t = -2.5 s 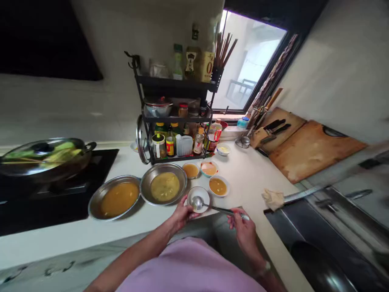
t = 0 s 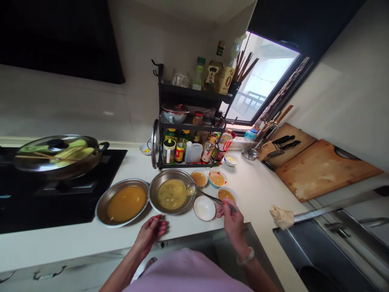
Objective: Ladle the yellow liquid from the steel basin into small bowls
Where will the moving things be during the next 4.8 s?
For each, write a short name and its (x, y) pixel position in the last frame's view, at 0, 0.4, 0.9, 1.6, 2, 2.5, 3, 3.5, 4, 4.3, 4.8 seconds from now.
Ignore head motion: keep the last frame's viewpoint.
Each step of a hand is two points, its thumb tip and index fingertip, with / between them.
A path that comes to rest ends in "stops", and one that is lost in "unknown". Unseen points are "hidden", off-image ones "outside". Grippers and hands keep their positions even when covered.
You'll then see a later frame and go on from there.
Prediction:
small steel ladle: (208, 195) (216, 188) (243, 204) (252, 207) (253, 209) (253, 209) (251, 208) stops
small empty white bowl: (205, 208) (205, 208) (205, 208) (208, 208) (213, 203) stops
left hand: (161, 218)/(162, 217) (157, 214)/(159, 217) (198, 223)/(195, 229) (203, 214)/(201, 212) (203, 211)/(203, 208) (227, 205)/(223, 202) (201, 211)/(200, 213) (171, 211)/(163, 208) unknown
right hand: (225, 203)/(222, 200) (233, 206)/(231, 202) (258, 215)/(254, 212) (269, 216)/(262, 213) (270, 218)/(263, 214) (270, 218)/(263, 214) (269, 217)/(262, 213) (269, 215)/(261, 212) (269, 214)/(262, 211) (268, 214)/(260, 211) (270, 208)/(265, 208)

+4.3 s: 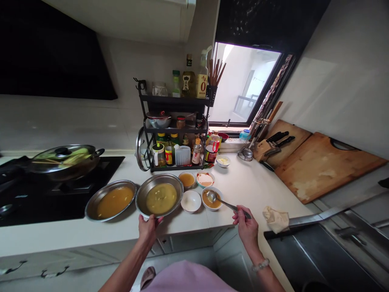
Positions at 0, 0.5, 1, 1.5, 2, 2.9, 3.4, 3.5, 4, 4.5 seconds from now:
small steel ladle: (225, 204) (227, 201) (205, 195) (194, 191) (223, 207) (197, 192) (203, 188) (215, 192) (226, 205) (225, 202)
left hand: (156, 213)/(148, 207) (151, 215)/(146, 214) (147, 215)/(143, 215) (149, 214)/(144, 218) stops
right hand: (240, 208)/(237, 207) (244, 203)/(243, 204) (222, 195)/(221, 196) (208, 207)/(203, 203) (239, 211)/(237, 210) (212, 191)/(211, 192) (216, 200)/(212, 197) (227, 201)/(223, 198) (242, 208)/(241, 208) (243, 203)/(243, 205)

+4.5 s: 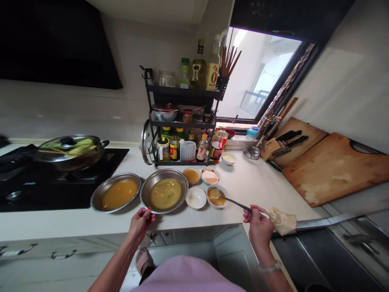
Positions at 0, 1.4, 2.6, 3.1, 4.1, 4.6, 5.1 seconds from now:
small steel ladle: (232, 202) (230, 203) (208, 192) (194, 187) (234, 204) (229, 200) (199, 189)
right hand: (253, 204)/(251, 206) (242, 209)/(239, 207) (228, 192)/(226, 194) (207, 205)/(202, 201) (253, 206)/(251, 207) (250, 201)/(248, 203) (213, 193)/(210, 192)

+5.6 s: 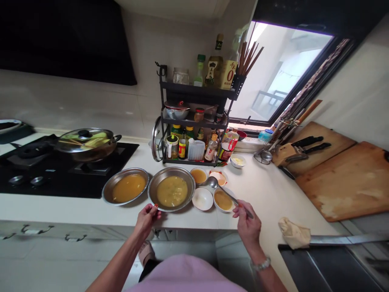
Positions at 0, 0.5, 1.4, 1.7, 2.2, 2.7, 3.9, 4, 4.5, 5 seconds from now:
small steel ladle: (227, 194) (239, 209) (232, 201) (207, 191) (228, 195) (239, 210) (226, 199) (218, 195) (209, 189) (239, 209)
right hand: (241, 207)/(236, 202) (257, 214)/(253, 213) (253, 205)/(251, 206) (224, 195)/(221, 195) (244, 209)/(238, 204) (254, 218)/(251, 216) (246, 201)/(243, 202) (236, 198)/(234, 198) (226, 207)/(222, 202) (252, 216)/(249, 214)

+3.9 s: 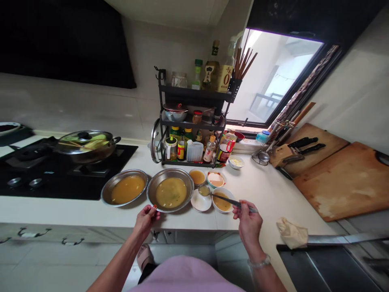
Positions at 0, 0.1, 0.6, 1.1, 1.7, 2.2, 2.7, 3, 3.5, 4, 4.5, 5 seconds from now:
small steel ladle: (224, 199) (215, 195) (207, 189) (237, 209) (239, 207) (232, 203) (201, 189) (210, 186) (238, 207) (239, 207) (239, 206) (205, 193)
right hand: (242, 200)/(240, 201) (233, 197)/(231, 198) (223, 206)/(219, 202) (249, 215)/(246, 214) (261, 212)/(259, 213) (254, 206)/(252, 207) (213, 197)/(210, 194) (225, 201)/(221, 198) (251, 215)/(248, 213) (261, 212)/(258, 213) (261, 211)/(259, 212) (221, 196)/(218, 196)

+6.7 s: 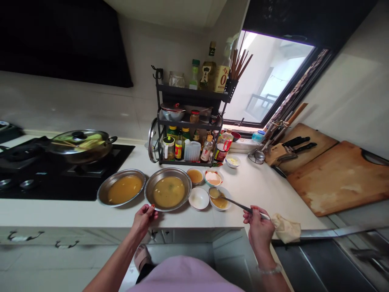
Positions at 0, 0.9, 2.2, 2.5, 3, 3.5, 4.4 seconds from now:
small steel ladle: (233, 202) (224, 190) (232, 201) (209, 191) (210, 185) (234, 206) (231, 199)
right hand: (253, 206)/(252, 206) (237, 201)/(232, 196) (252, 204)/(251, 205) (228, 191)/(226, 193) (223, 201)/(218, 196) (246, 213)/(244, 212) (251, 202)/(249, 203)

